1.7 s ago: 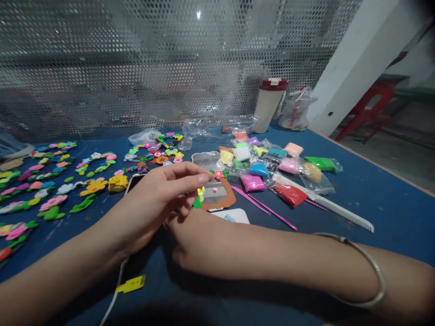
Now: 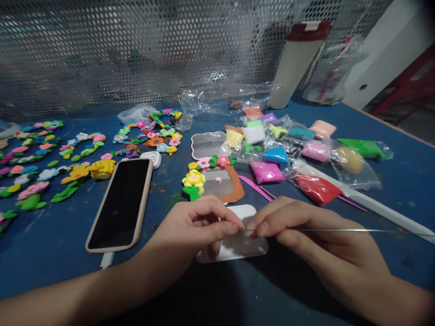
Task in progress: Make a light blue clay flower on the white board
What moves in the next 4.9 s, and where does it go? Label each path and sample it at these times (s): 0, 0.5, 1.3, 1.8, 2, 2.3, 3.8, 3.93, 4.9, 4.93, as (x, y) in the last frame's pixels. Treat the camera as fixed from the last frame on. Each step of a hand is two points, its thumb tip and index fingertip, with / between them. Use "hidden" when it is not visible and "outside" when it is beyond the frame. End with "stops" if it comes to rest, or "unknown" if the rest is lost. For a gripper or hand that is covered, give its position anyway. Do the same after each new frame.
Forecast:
thin metal wire: (336, 230) (331, 234) (332, 226) (331, 224) (331, 223) (330, 225) (284, 202) (284, 201) (297, 210) (298, 211)
left hand: (244, 226)/(240, 232) (245, 229)/(239, 235) (243, 228)/(239, 234) (241, 225)/(237, 235) (241, 226)/(238, 235) (240, 224)/(236, 231) (218, 215)/(223, 220) (218, 215)/(223, 219) (221, 216)/(224, 222) (221, 216)/(224, 223)
right hand: (269, 232)/(263, 241) (267, 236)/(262, 248) (270, 227)/(262, 237) (265, 226)/(257, 235) (264, 225)/(256, 233) (268, 225)/(260, 234) (248, 208)/(244, 220) (248, 209)/(245, 220) (249, 216)/(239, 225) (248, 217)/(238, 226)

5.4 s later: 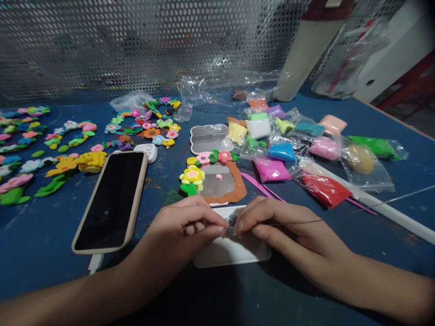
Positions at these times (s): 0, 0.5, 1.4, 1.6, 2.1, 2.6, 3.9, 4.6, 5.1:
left hand: (223, 228)/(229, 237) (221, 227)/(229, 236) (223, 227)/(230, 236) (222, 227)/(229, 236) (222, 227)/(230, 236) (221, 227)/(229, 236) (223, 227)/(231, 236) (222, 225)/(229, 230) (222, 225)/(231, 227)
right hand: (251, 226)/(240, 236) (251, 225)/(240, 237) (252, 224)/(241, 233) (251, 224)/(239, 234) (251, 228)/(239, 239) (256, 225)/(246, 235) (253, 227)/(242, 237) (257, 220)/(248, 230) (255, 220)/(245, 230)

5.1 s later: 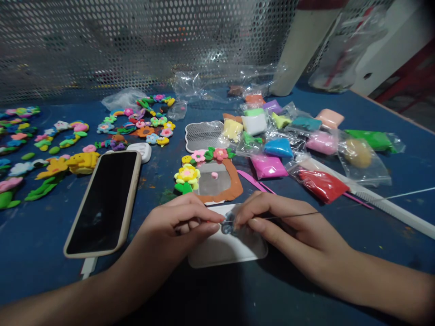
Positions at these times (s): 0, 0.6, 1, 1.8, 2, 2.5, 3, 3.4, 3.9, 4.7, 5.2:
thin metal wire: (319, 212) (322, 215) (320, 215) (316, 204) (314, 205) (313, 205) (312, 204) (312, 206) (312, 206) (313, 205) (333, 197)
left hand: (215, 225)/(224, 227) (217, 226)/(226, 229) (217, 228)/(226, 233) (214, 221)/(221, 227) (214, 221)/(219, 228) (215, 224)/(222, 229) (216, 226)/(222, 230) (217, 224)/(222, 229) (218, 224)/(224, 228) (217, 224)/(223, 231) (209, 212)/(215, 220)
right hand: (248, 220)/(239, 230) (251, 223)/(240, 233) (248, 222)/(236, 230) (248, 213)/(241, 227) (247, 214)/(241, 230) (247, 214)/(240, 228) (248, 215)/(243, 231) (247, 215)/(240, 228) (247, 215)/(240, 228) (248, 217)/(242, 232) (263, 204)/(257, 218)

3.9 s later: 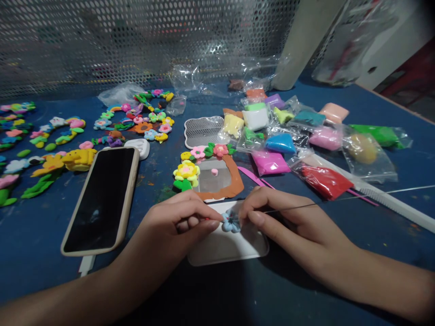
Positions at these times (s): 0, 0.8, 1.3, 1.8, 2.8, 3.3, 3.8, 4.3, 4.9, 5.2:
thin metal wire: (318, 204) (319, 202) (342, 194) (356, 194) (344, 194) (341, 194) (336, 195) (337, 204) (337, 223) (335, 223)
left hand: (217, 222)/(224, 226) (217, 222)/(223, 229) (209, 209)/(215, 218) (218, 222)/(222, 228) (213, 216)/(206, 244) (221, 223)/(220, 228) (216, 218)/(217, 223) (222, 223)/(221, 232) (227, 226)/(222, 234) (227, 227)/(222, 234)
right hand: (249, 212)/(241, 226) (249, 214)/(244, 231) (265, 201)/(259, 216) (271, 200)/(264, 216) (264, 202)/(261, 222) (263, 207)/(262, 226) (260, 207)/(259, 225) (257, 213)/(253, 230) (256, 230)/(246, 243) (254, 228)/(244, 241)

